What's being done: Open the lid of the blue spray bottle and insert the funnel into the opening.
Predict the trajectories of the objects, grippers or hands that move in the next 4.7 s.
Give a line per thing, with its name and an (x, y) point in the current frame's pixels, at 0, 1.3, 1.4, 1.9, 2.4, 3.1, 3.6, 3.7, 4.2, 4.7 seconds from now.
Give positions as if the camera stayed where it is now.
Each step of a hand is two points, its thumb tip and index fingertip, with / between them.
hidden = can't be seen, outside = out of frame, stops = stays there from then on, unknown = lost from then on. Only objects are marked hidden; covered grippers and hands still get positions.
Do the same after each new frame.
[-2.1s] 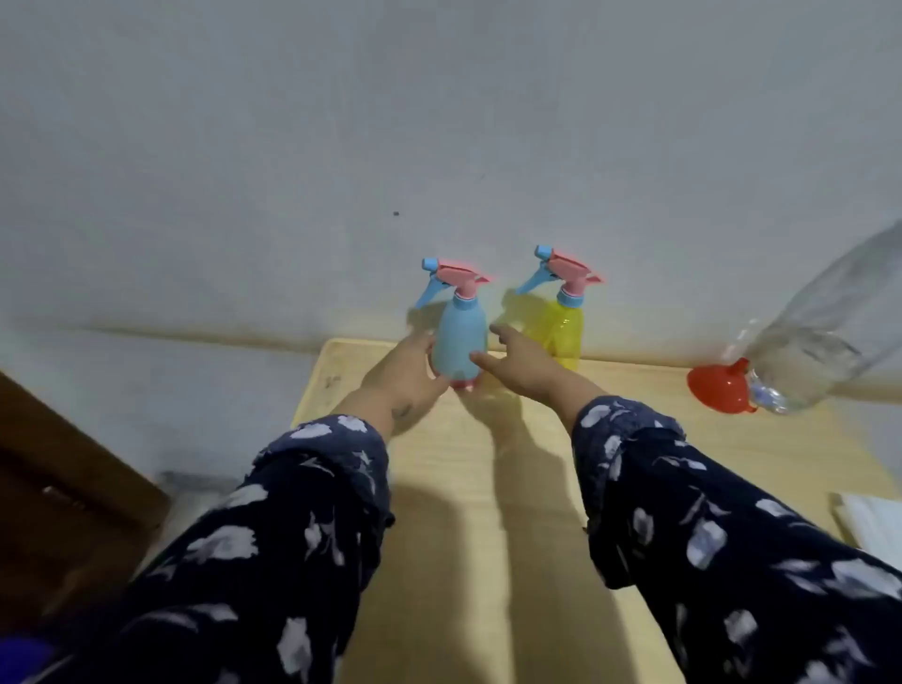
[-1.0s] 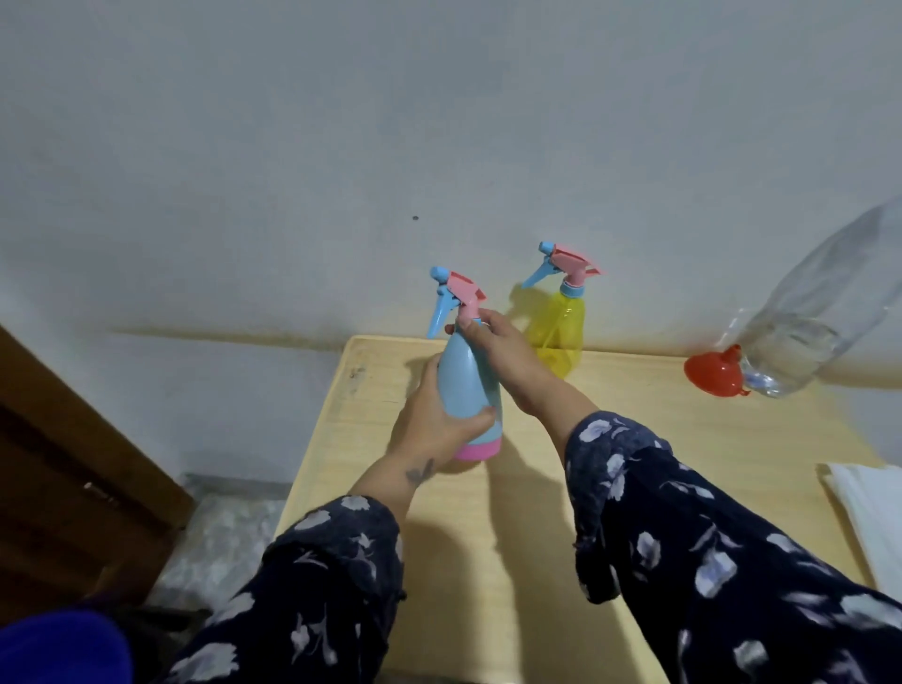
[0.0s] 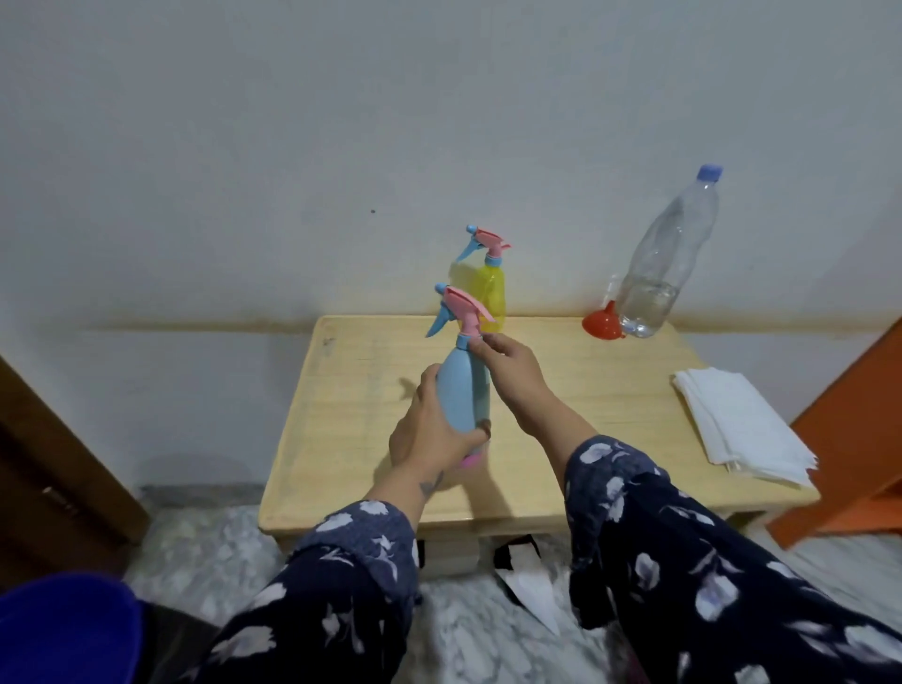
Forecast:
blue spray bottle with pink base: (462, 396) (503, 389) stops
pink and blue spray head: (462, 306) (588, 394) (581, 406) stops
red plastic funnel: (603, 323) (603, 323) (603, 323) (603, 323) (595, 320) (588, 321) (554, 328) (551, 328) (526, 324) (503, 333)
left hand: (487, 421)/(442, 370) (531, 408)/(484, 366) (531, 407)/(484, 365) (531, 411)/(482, 370) (530, 415)/(475, 372) (534, 409)/(489, 368) (529, 397)/(497, 363) (527, 397)/(496, 364) (527, 395)/(493, 365) (526, 397)/(485, 360)
right hand: (468, 339)/(468, 339) (593, 409)/(595, 394) (589, 418)/(589, 401) (618, 362)/(623, 355) (590, 328)/(611, 309) (577, 325)/(598, 308) (546, 322)/(570, 293) (540, 319)/(559, 287) (504, 330)/(511, 294) (478, 344)/(490, 308)

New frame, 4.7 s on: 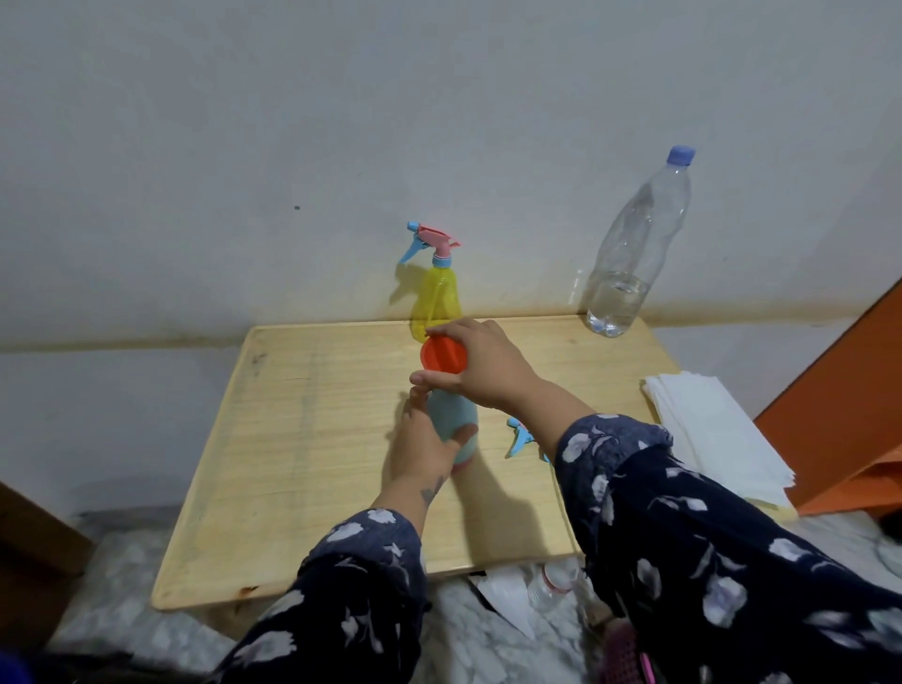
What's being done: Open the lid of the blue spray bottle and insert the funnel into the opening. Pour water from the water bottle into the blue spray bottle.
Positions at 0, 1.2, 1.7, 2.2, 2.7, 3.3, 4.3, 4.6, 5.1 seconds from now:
large clear plastic water bottle: (637, 248) (637, 248) (645, 233) (643, 249) (664, 335) (684, 367) (674, 363) stops
blue bottle cap: (681, 155) (681, 155) (670, 157) (670, 158) (700, 221) (726, 245) (736, 237) (756, 214) (702, 409)
left hand: (476, 425)/(430, 381) (580, 282)/(580, 258) (642, 301)/(609, 260) (646, 309)/(596, 271) (660, 406)/(598, 348) (740, 341)/(653, 268) (717, 336)/(667, 265) (718, 333)/(670, 266) (723, 336)/(673, 272)
right hand: (409, 376)/(428, 326) (655, 295)/(668, 264) (632, 259)/(653, 237) (632, 275)/(651, 250) (648, 363)/(674, 326) (723, 253)/(742, 236) (743, 228)/(699, 240) (760, 209)/(718, 209) (700, 407)/(697, 395)

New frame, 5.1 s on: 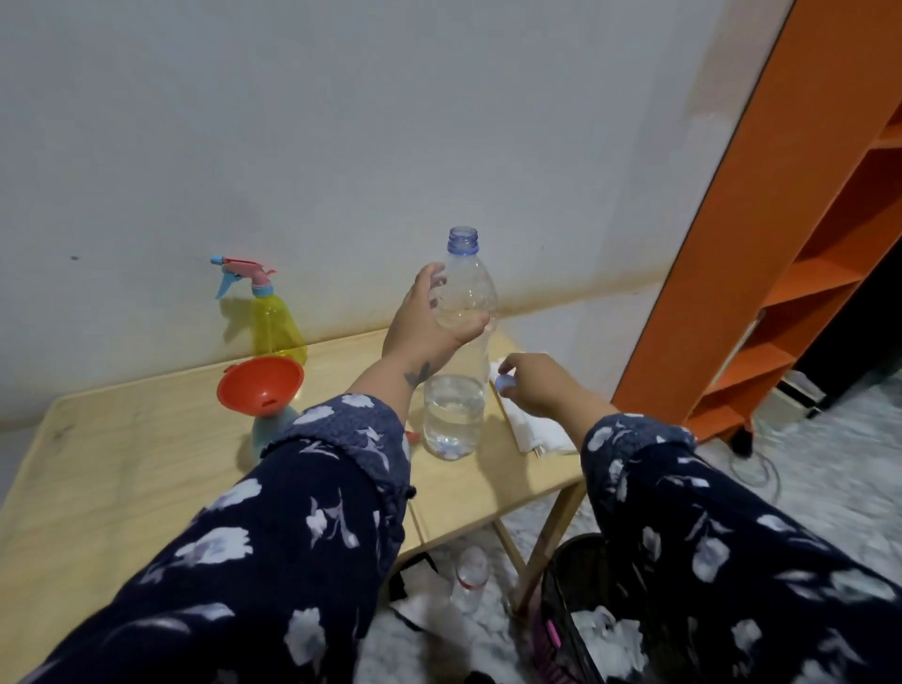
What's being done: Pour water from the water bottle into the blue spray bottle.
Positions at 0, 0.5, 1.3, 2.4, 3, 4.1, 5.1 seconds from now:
blue spray bottle with pink base: (273, 430) (273, 430) (273, 430) (289, 451) stops
large clear plastic water bottle: (458, 346) (458, 342) (449, 328) (418, 397) (414, 388) (420, 379) (422, 376)
blue bottle cap: (505, 382) (488, 475) stops
left hand: (488, 315)/(445, 267) (486, 313)/(443, 265) (412, 322)/(374, 312) (301, 439)/(268, 415) (298, 444)/(267, 422) (299, 456)/(263, 427) (298, 455)/(263, 429)
right hand: (502, 380)/(505, 370) (479, 460)/(491, 421) (423, 335)/(458, 243) (401, 411)/(327, 324) (412, 402)/(321, 323) (418, 399)/(325, 323) (421, 389)/(326, 321)

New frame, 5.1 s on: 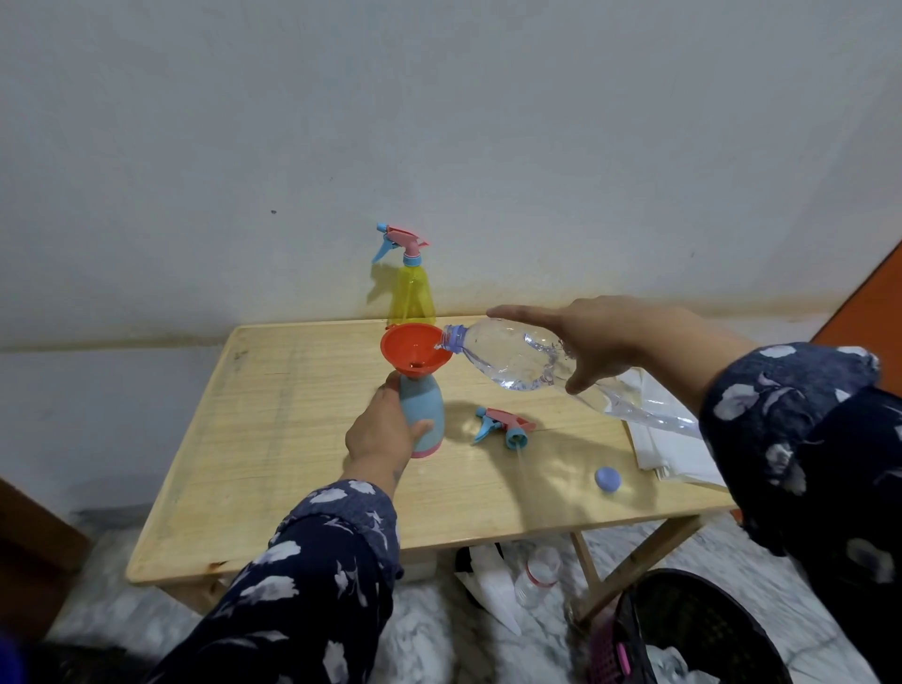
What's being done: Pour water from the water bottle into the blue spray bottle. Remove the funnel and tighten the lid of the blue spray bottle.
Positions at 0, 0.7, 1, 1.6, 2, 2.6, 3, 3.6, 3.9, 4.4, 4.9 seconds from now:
blue spray bottle with pink base: (421, 412) (423, 412) (425, 411) (425, 409) (420, 411) (417, 405) (417, 406) (421, 403) (420, 403) (399, 401) (394, 417)
pink and blue spray head: (505, 422) (505, 422) (505, 422) (505, 422) (505, 422) (505, 422) (505, 422) (505, 422) (500, 416) (473, 349) (448, 183)
red plastic funnel: (416, 348) (416, 348) (416, 348) (416, 348) (416, 348) (425, 333) (542, 376) (546, 399) stops
large clear plastic water bottle: (578, 371) (592, 347) (621, 303) (624, 285) (606, 291) stops
left hand: (429, 418)/(401, 387) (430, 419)/(402, 384) (429, 420)/(399, 392) (429, 422)/(399, 399) (433, 421)/(404, 382) (427, 420)/(406, 376) (430, 423)/(400, 375) (435, 429)/(401, 375) (442, 433)/(402, 378) (421, 428)/(390, 373) (415, 442)/(387, 372)
right hand: (570, 384)/(492, 300) (560, 348)/(593, 247) (588, 305)/(656, 244) (591, 304)/(672, 251) (463, 401)/(499, 339) (399, 344)/(464, 315) (520, 372)/(569, 357) (541, 388)/(567, 368) (508, 422)/(521, 415) (476, 373)/(496, 354) (443, 223)/(470, 189)

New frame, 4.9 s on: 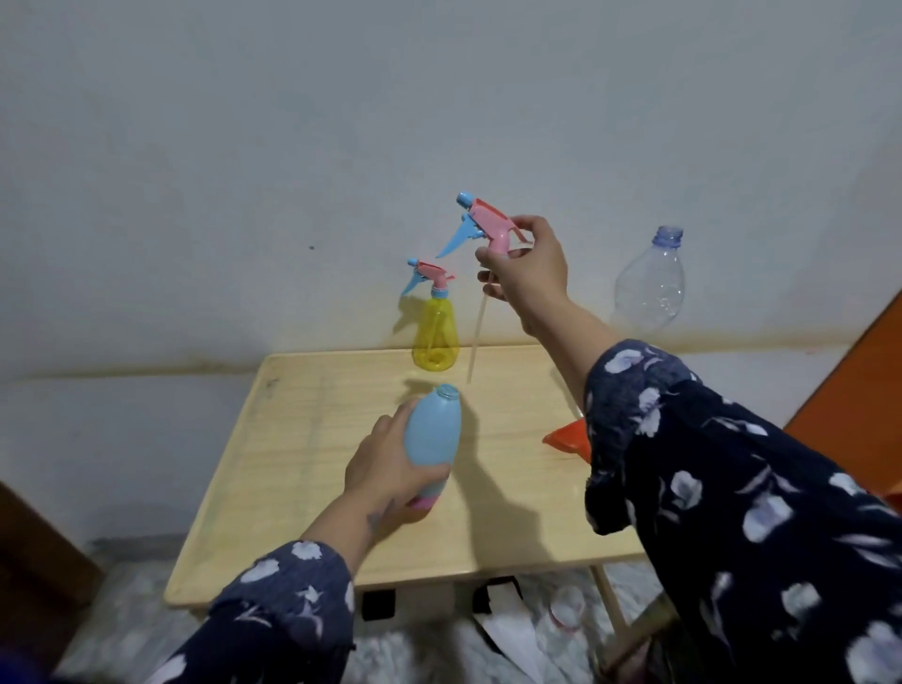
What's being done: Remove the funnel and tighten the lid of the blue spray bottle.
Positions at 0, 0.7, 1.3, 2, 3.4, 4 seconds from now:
blue spray bottle with pink base: (433, 440) (440, 371) (439, 400) (443, 426) (542, 579) outside
pink and blue spray head: (488, 221) (444, 263) (438, 302) (449, 340) (520, 467) (586, 576)
left hand: (450, 466)/(421, 398) (467, 387)/(432, 328) (462, 418)/(437, 360) (466, 449)/(436, 390) (423, 519)/(415, 502) (398, 580)/(395, 563)
right hand: (481, 257)/(505, 227) (427, 285)/(463, 264) (420, 332)/(446, 273) (422, 369)/(432, 321) (501, 445)/(494, 435) (548, 535)/(533, 517)

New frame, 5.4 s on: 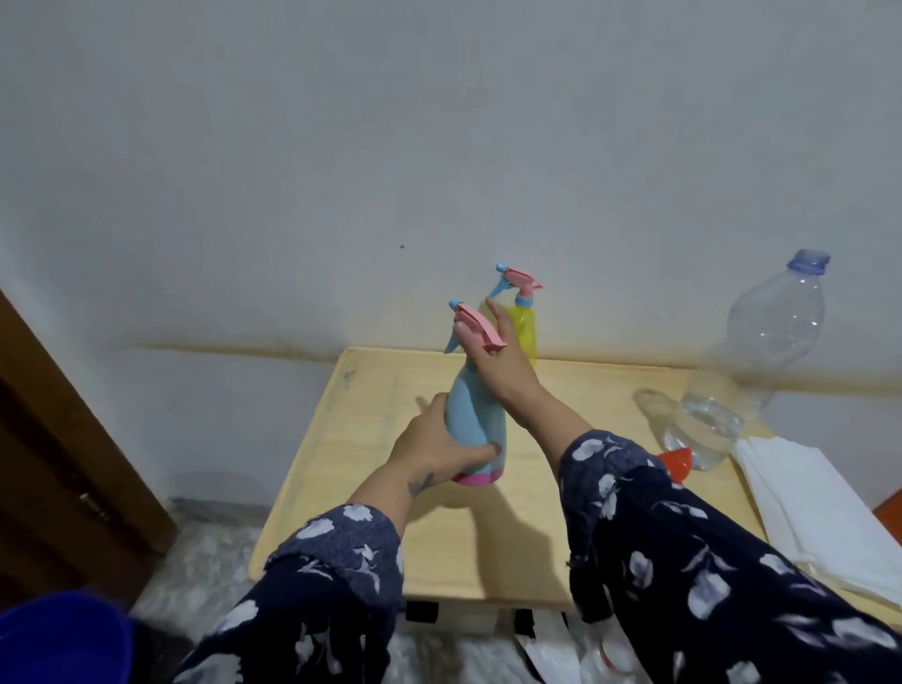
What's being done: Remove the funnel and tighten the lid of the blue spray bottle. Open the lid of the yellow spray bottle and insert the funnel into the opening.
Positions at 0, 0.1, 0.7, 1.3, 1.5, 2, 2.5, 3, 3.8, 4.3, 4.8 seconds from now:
blue spray bottle with pink base: (476, 416) (455, 385) (436, 340) stops
pink and blue spray head: (476, 324) (450, 301) (433, 290) stops
yellow translucent spray bottle: (523, 333) (523, 333) (523, 333) (523, 333) (523, 333) (513, 337) (509, 358) (490, 408) (495, 410) (512, 410) (514, 421)
pink and blue spray head: (517, 281) (517, 281) (517, 281) (517, 281) (517, 281) (510, 272) (518, 276) (553, 280) (588, 425) stops
left hand: (501, 446)/(466, 407) (480, 410)/(442, 382) (438, 356)/(425, 330) (447, 378)/(440, 376) (498, 360)/(479, 343) (535, 349)/(493, 320) (535, 361)/(500, 329) (507, 428)/(478, 375) (522, 428)/(482, 379) (538, 425)/(495, 380) (540, 442)/(499, 391)
right hand: (453, 326)/(481, 302) (432, 346)/(471, 326) (425, 335)/(440, 312) (508, 353)/(512, 344) (520, 315)/(543, 310) (507, 292)/(517, 297) (512, 297)/(512, 303) (548, 303)/(568, 281) (594, 435)/(604, 421) (635, 424)/(650, 404) (643, 464)/(684, 439)

